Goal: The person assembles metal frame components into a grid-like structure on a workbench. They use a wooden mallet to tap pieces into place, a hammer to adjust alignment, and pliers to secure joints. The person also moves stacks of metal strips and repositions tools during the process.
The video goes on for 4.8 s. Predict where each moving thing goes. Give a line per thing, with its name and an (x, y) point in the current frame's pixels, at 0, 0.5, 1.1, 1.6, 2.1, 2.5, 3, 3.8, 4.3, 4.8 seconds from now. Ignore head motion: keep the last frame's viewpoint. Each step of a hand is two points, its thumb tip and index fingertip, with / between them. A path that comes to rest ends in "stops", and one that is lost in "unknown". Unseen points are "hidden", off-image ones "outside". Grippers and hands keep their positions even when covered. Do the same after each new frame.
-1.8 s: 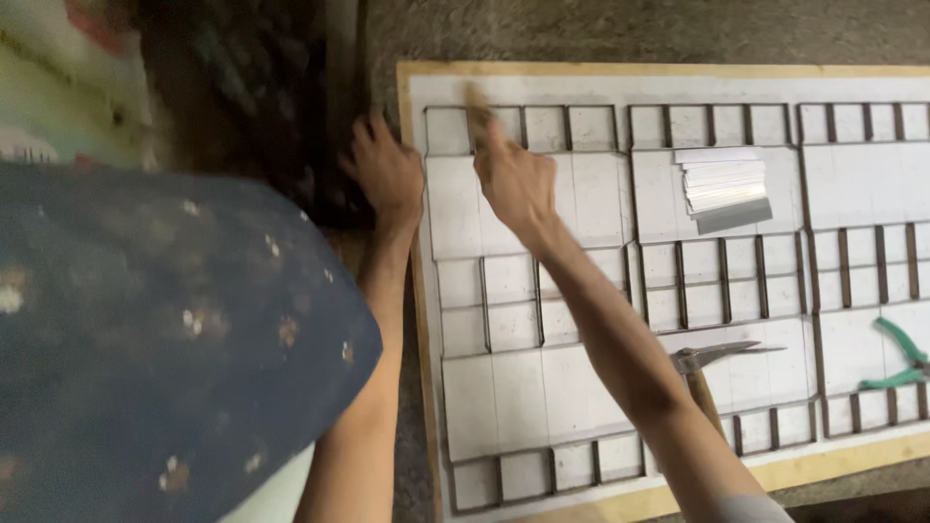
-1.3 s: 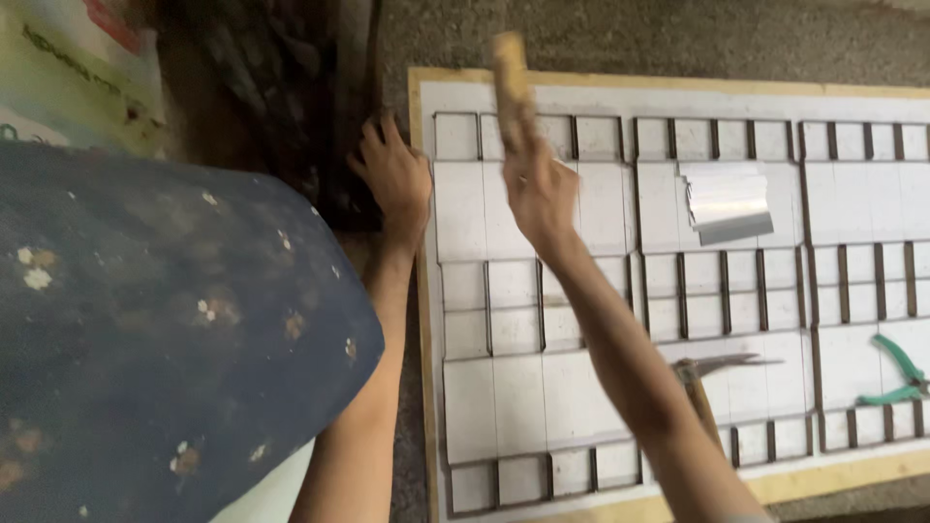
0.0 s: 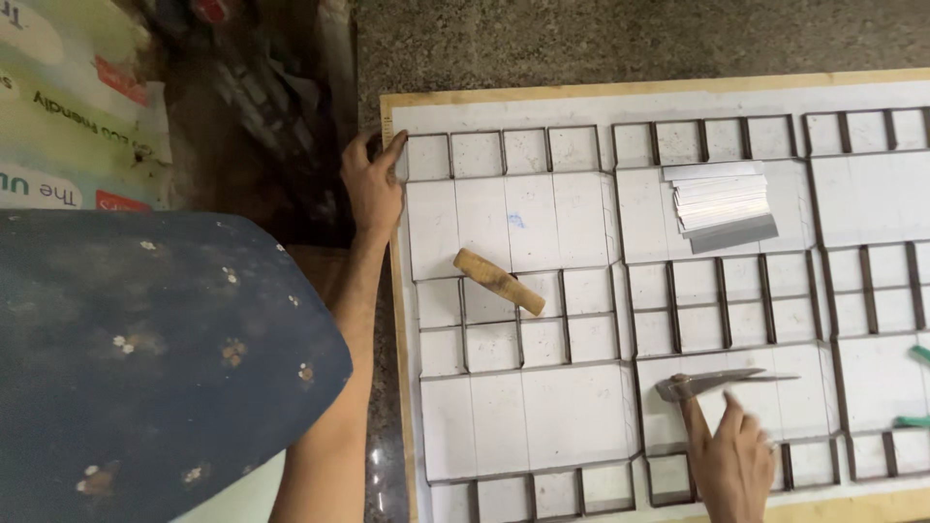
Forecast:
pointed steel hammer with wooden handle: (696, 424) (771, 327) (462, 186) (419, 176) (441, 177) (724, 371) (766, 394) (529, 186) (539, 174) (526, 161)
left hand: (387, 163)/(403, 130) (392, 204)/(380, 186) (394, 207)/(376, 187) (397, 199)/(376, 188) (377, 194)/(353, 183) (442, 187)/(427, 176) (420, 180)/(409, 176) (361, 223)/(352, 205) (348, 227)/(340, 209) (341, 236)/(330, 217)
right hand: (687, 407)/(725, 394) (692, 340)/(675, 324) (397, 172)/(405, 147) (383, 165)/(394, 146) (399, 163)/(410, 149) (511, 299)/(517, 262) (546, 304)/(554, 275) (545, 233)/(549, 206) (550, 265)/(548, 221) (564, 231)/(548, 172)

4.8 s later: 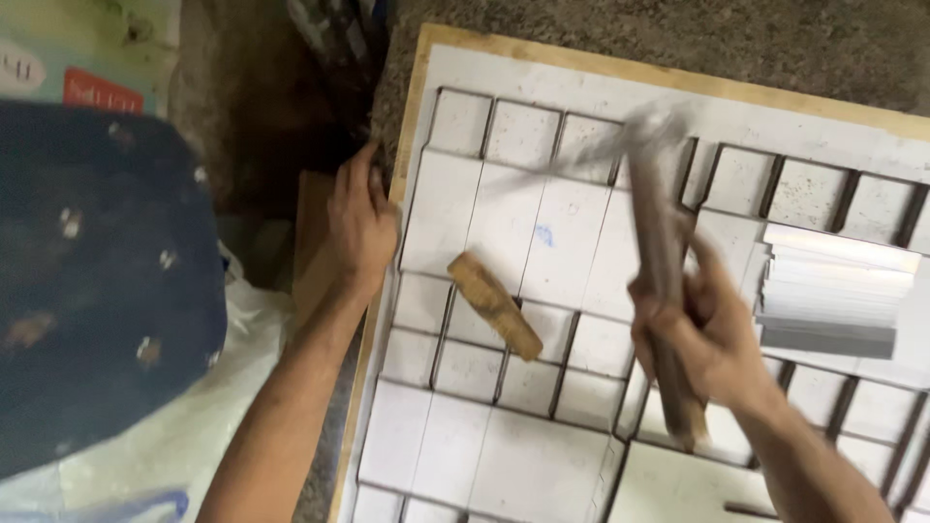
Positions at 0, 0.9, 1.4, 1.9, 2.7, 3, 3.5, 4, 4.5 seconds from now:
pointed steel hammer with wooden handle: (663, 261) (546, 101) (484, 17) outside outside outside outside outside outside
left hand: (375, 176)/(372, 148) (376, 186)/(368, 150) (384, 180)/(378, 143) (386, 175)/(380, 139) (385, 174)/(379, 142) (389, 169)/(383, 138) (371, 194)/(364, 173) (329, 521)/(321, 506) (353, 506)/(353, 497)

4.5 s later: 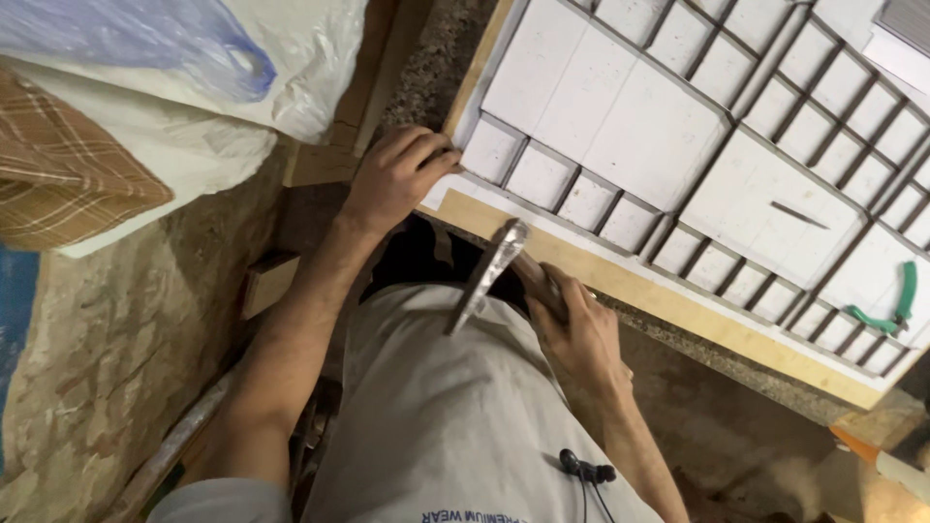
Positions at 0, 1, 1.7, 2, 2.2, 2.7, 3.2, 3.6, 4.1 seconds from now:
pointed steel hammer with wooden handle: (532, 276) (481, 224) (474, 191) (501, 285) (563, 268) (614, 272) (602, 234) (584, 231) (587, 246)
left hand: (448, 163)/(456, 150) (365, 174)/(364, 165) (357, 174)/(356, 164) (396, 171)/(395, 157) (447, 152)/(444, 134) (452, 153)/(460, 143) (417, 190)/(432, 174) (385, 207)/(399, 179) (399, 196)/(414, 170)
right hand: (533, 303)/(549, 264) (490, 255)/(471, 205) (477, 224)/(462, 173) (505, 294)/(499, 255) (570, 284)/(575, 244) (649, 270)/(666, 230) (675, 233)/(689, 188) (674, 228)/(680, 180) (676, 240)/(667, 204)

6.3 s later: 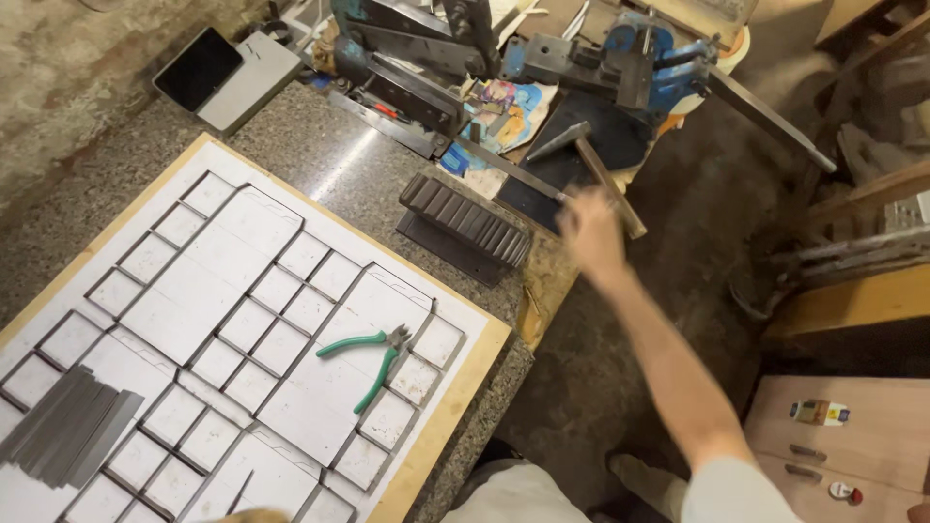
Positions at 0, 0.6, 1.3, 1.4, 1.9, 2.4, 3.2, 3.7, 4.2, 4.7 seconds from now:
short wooden mallet block: hidden (552, 228) (531, 137) (505, 142) (437, 113) stops
right hand: (567, 223)/(570, 209) (549, 244)/(550, 222) (536, 144)/(522, 138) (514, 155)/(498, 147) (562, 173)/(550, 170) (720, 241)/(712, 239) (898, 24)/(888, 21) outside outside outside

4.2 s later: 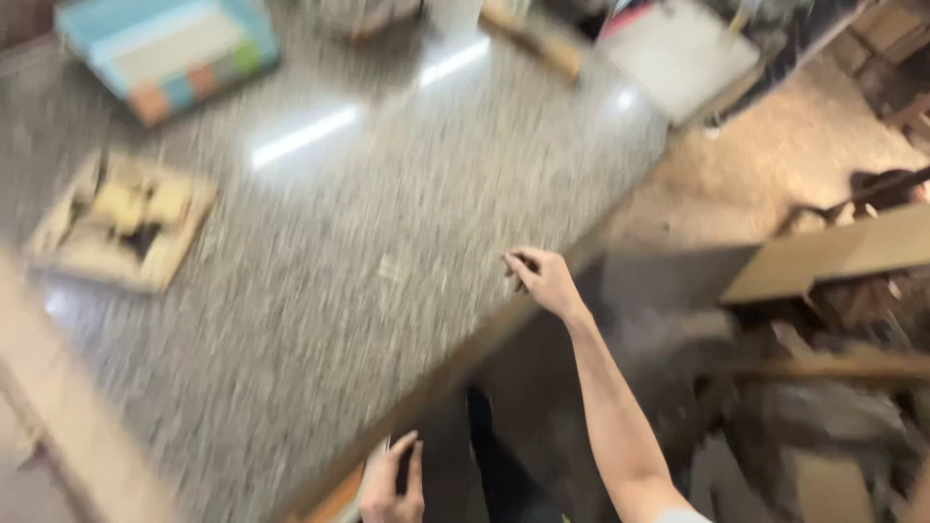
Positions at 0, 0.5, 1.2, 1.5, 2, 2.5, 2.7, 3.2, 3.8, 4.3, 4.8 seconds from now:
long wooden bar: (530, 41) (471, 92) (468, 162) (488, 245) outside outside outside outside outside outside outside
left hand: (415, 444)/(407, 433) (389, 397)/(381, 385) (392, 355)/(371, 343) (364, 456)/(347, 451) outside outside outside outside outside outside outside
right hand: (507, 253)/(505, 255) (487, 129)/(504, 97) (481, 213)/(494, 198) (511, 278)/(508, 268) outside/(307, 521) outside outside outside outside outside outside

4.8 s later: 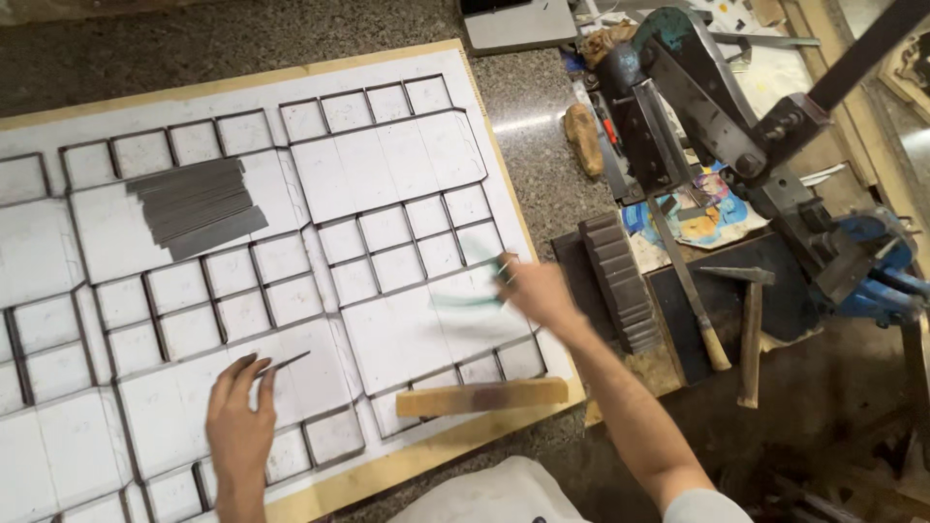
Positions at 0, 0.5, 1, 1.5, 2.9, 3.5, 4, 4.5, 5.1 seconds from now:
green-handled pliers: (482, 282) (594, 170) (588, 161) stops
long wooden bar: (481, 397) (481, 397) (510, 399) (507, 368) stops
stack of metal strips: (196, 208) (196, 208) (256, 219) (246, 206) (253, 201) (276, 192) (261, 190) (267, 198) (463, 281)
single thin metal strip: (283, 363) (283, 363) (283, 363) (292, 355) (696, 181) hidden hidden hidden hidden
left hand: (271, 368)/(267, 355) (296, 292)/(290, 282) (273, 228)/(240, 186) (262, 227)/(223, 167) (268, 218)/(243, 190) (277, 213)/(264, 189) (266, 205)/(252, 185) (267, 212)/(260, 190) (471, 284)/(470, 267)
right hand: (499, 281)/(512, 268) (597, 184)/(609, 186) (513, 387)/(498, 370) (328, 349)/(310, 337) (701, 201)/(704, 194) (649, 231)/(646, 224) (633, 231)/(632, 226) (633, 227)/(633, 224) (625, 240)/(620, 231)

